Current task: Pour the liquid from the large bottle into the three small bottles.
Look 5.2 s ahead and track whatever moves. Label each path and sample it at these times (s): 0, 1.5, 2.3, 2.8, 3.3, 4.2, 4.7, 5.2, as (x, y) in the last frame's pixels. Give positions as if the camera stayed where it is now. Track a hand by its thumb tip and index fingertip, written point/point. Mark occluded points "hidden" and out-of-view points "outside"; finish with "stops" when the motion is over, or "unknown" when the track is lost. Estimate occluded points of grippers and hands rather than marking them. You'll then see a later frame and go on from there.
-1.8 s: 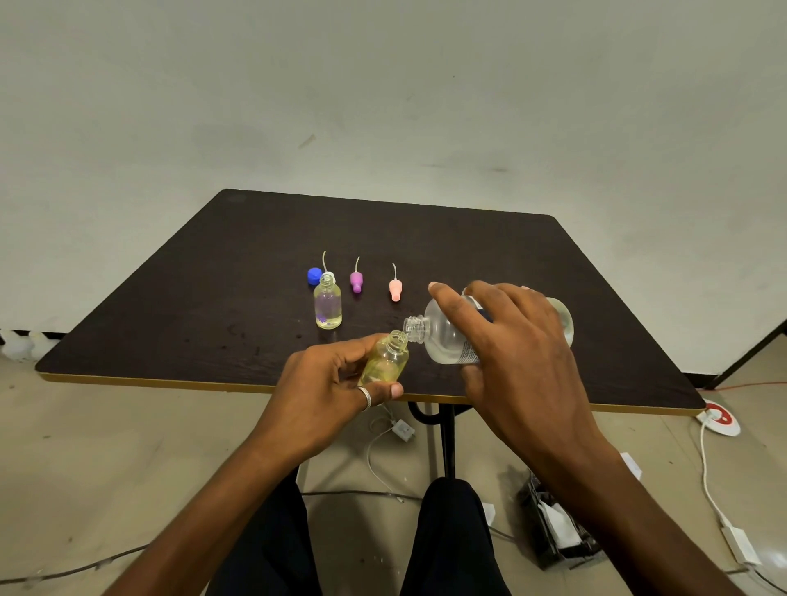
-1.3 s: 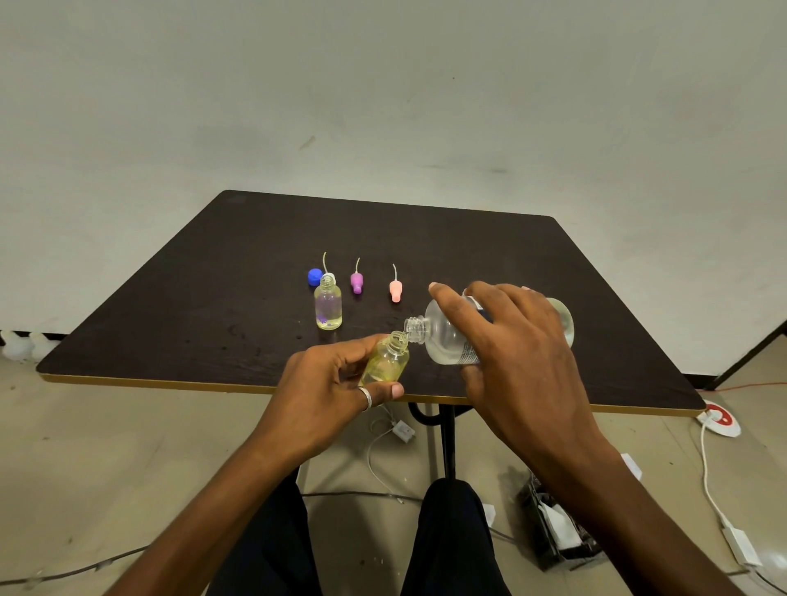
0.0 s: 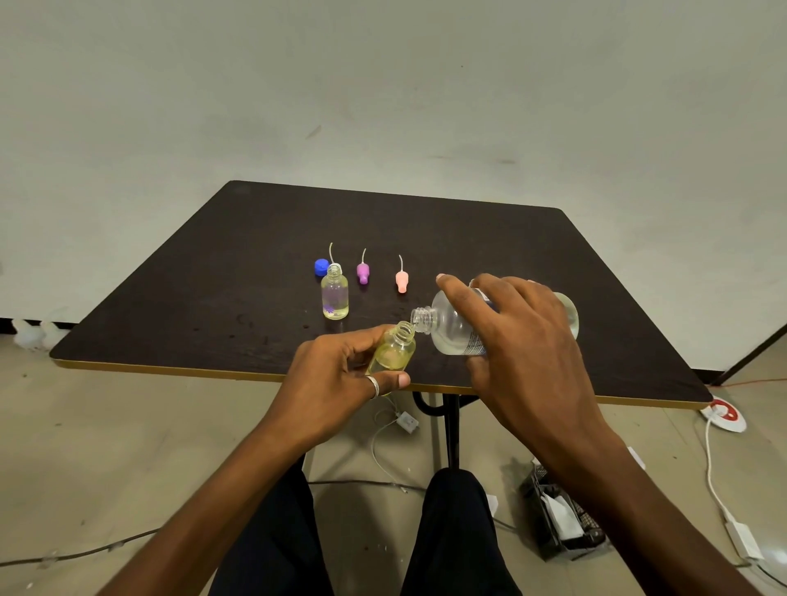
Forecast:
large clear bottle with dark label: (496, 322) (497, 320) (497, 319) (497, 319) (496, 319) (497, 319) (472, 320) (518, 314)
small yellow-tinted bottle: (392, 353) (394, 351) (394, 351) (394, 351) (394, 351) (398, 351) (400, 341) (406, 288)
left hand: (405, 383)/(409, 329) (407, 382)/(405, 325) (405, 383)/(406, 326) (406, 382)/(407, 325) (407, 382)/(406, 328) (412, 380)/(406, 324) (414, 364)/(406, 320) (421, 304)/(408, 280)
right hand: (463, 362)/(458, 283) (465, 360)/(457, 282) (466, 359)/(458, 282) (465, 359)/(457, 282) (466, 360)/(457, 281) (462, 364)/(457, 281) (442, 354)/(468, 267) (481, 320)/(519, 255)

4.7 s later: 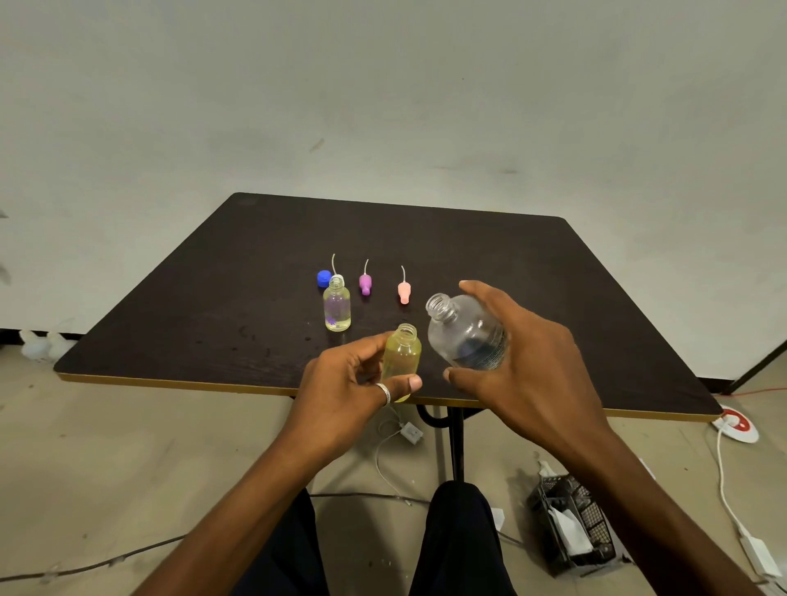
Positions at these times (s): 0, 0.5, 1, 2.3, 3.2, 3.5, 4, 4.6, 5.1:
large clear bottle with dark label: (473, 334) (521, 327) (532, 325) (531, 327) (471, 341) (473, 341) (480, 338) (495, 334) (499, 331)
small yellow-tinted bottle: (401, 355) (407, 301) (397, 307) stops
small clear bottle: hidden (477, 316) (477, 316) (466, 315) (398, 352) (396, 354) stops
left hand: (416, 379)/(407, 333) (423, 316)/(410, 292) (412, 319)/(397, 297) (473, 335)/(453, 304) (413, 386)/(402, 329) stops
right hand: (444, 368)/(469, 281) (483, 334)/(520, 268) (496, 327)/(535, 268) (497, 331)/(531, 274) (449, 380)/(461, 291) (452, 383)/(464, 294) (456, 384)/(465, 294) (466, 377)/(466, 290) (468, 375)/(464, 287)

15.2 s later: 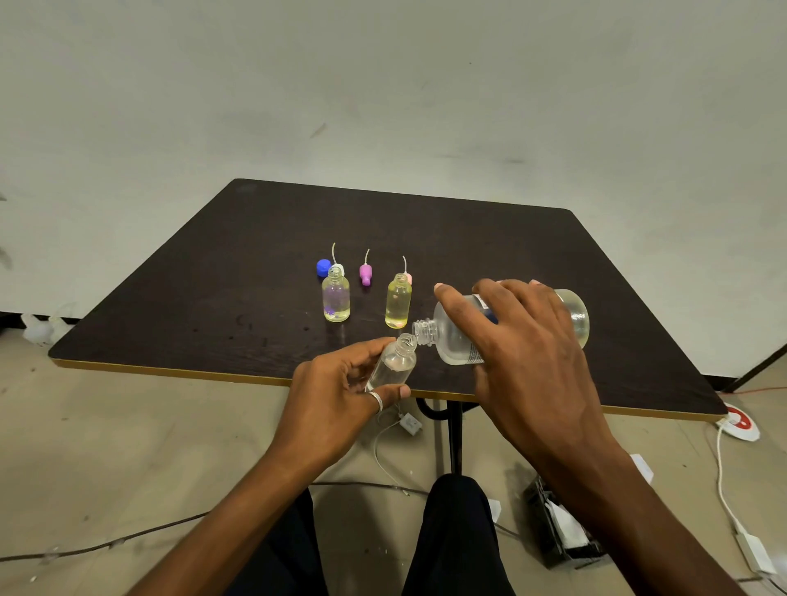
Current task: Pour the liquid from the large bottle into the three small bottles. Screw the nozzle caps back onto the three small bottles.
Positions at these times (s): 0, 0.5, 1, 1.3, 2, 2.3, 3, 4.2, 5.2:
large clear bottle with dark label: (499, 326) (499, 326) (499, 326) (498, 326) (484, 333) (480, 325) (535, 286) (524, 292) (508, 271)
small clear bottle: (393, 364) (394, 364) (397, 366) (397, 366) (398, 361) (405, 345) (467, 280) (442, 280) (442, 280)
left hand: (407, 392)/(400, 337) (408, 394)/(402, 337) (410, 395)/(404, 342) (412, 397)/(402, 342) (413, 390)/(405, 337) (420, 378)/(409, 327) (475, 296)/(459, 276) (478, 336)/(444, 299) (352, 303)/(313, 270)
right hand: (471, 376)/(456, 292) (470, 378)/(456, 292) (471, 375)/(454, 292) (474, 373)/(453, 291) (459, 380)/(458, 292) (452, 359)/(481, 277) (509, 276)/(556, 251) (519, 260)/(593, 236) (337, 254)/(344, 253)

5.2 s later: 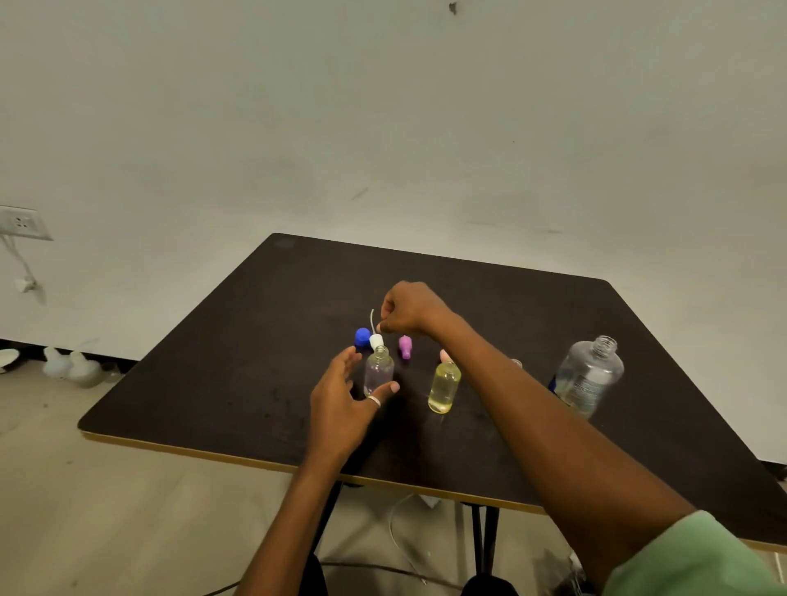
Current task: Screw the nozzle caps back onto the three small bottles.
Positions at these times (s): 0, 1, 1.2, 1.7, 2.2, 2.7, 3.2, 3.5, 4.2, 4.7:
white nozzle cap with tube: (376, 339) (402, 316) (416, 306) (410, 298) (385, 338) (381, 343) (382, 336) (380, 345) (379, 340) (379, 347)
left hand: (397, 387)/(357, 345) (391, 387)/(371, 349) (393, 387)/(371, 350) (392, 386)/(373, 352) (392, 385)/(375, 353) (391, 385)/(375, 353) (391, 384)/(374, 352) (391, 386)/(375, 353) stops
right hand: (380, 327)/(386, 326) (395, 315)/(400, 306) (410, 315)/(410, 301) (409, 310)/(397, 296) (394, 341)/(373, 340) (384, 351)/(375, 347) (354, 333)/(401, 341) (385, 347)/(363, 339) (364, 343)/(389, 339) (384, 350)/(373, 344)

